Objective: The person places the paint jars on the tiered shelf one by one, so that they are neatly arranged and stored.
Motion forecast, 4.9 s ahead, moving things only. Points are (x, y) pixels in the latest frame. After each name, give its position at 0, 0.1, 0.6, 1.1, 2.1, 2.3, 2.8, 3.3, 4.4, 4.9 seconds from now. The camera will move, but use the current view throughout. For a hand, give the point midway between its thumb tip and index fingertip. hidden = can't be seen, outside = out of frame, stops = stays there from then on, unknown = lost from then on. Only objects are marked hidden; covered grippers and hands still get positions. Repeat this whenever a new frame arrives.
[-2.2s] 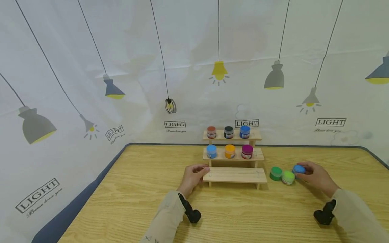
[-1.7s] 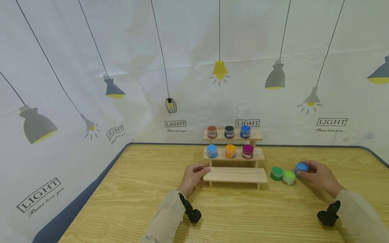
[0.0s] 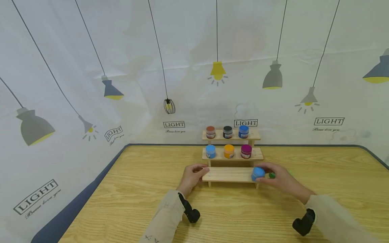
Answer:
blue paint jar: (258, 174) (254, 175) (232, 175) (218, 174) (212, 173) stops
right hand: (253, 170) (249, 171) (228, 172) (214, 170) (209, 170) (209, 170) (209, 169) (212, 169) (246, 176) (269, 168)

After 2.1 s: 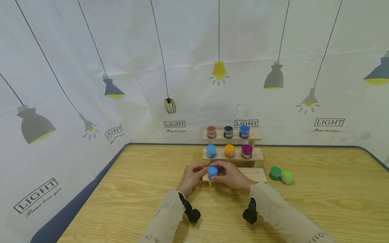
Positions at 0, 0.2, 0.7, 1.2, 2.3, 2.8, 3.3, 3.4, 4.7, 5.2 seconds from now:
right hand: (210, 169) (209, 170) (210, 169) (212, 169) (246, 176) (270, 168) (281, 164) (283, 164) (279, 174) (280, 174)

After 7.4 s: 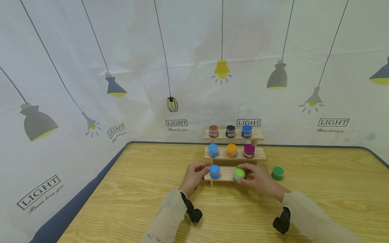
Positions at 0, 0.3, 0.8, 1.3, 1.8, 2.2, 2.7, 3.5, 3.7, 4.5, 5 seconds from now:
right hand: (235, 171) (232, 169) (230, 168) (230, 169) (230, 170) (234, 169) (248, 168) (272, 162) (273, 161) (273, 163) (271, 168)

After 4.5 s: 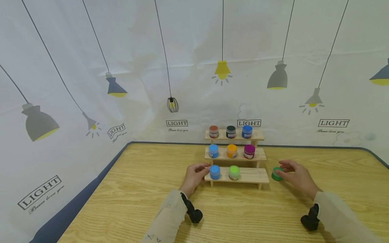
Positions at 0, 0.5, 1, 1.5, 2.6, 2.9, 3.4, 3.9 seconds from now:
dark green paint jar: (277, 174) (278, 173) (278, 173) (278, 174) (273, 173) (264, 174) (253, 174) (253, 174)
right hand: (273, 164) (271, 169) (271, 171) (270, 171) (266, 168) (257, 170) (247, 170) (248, 170)

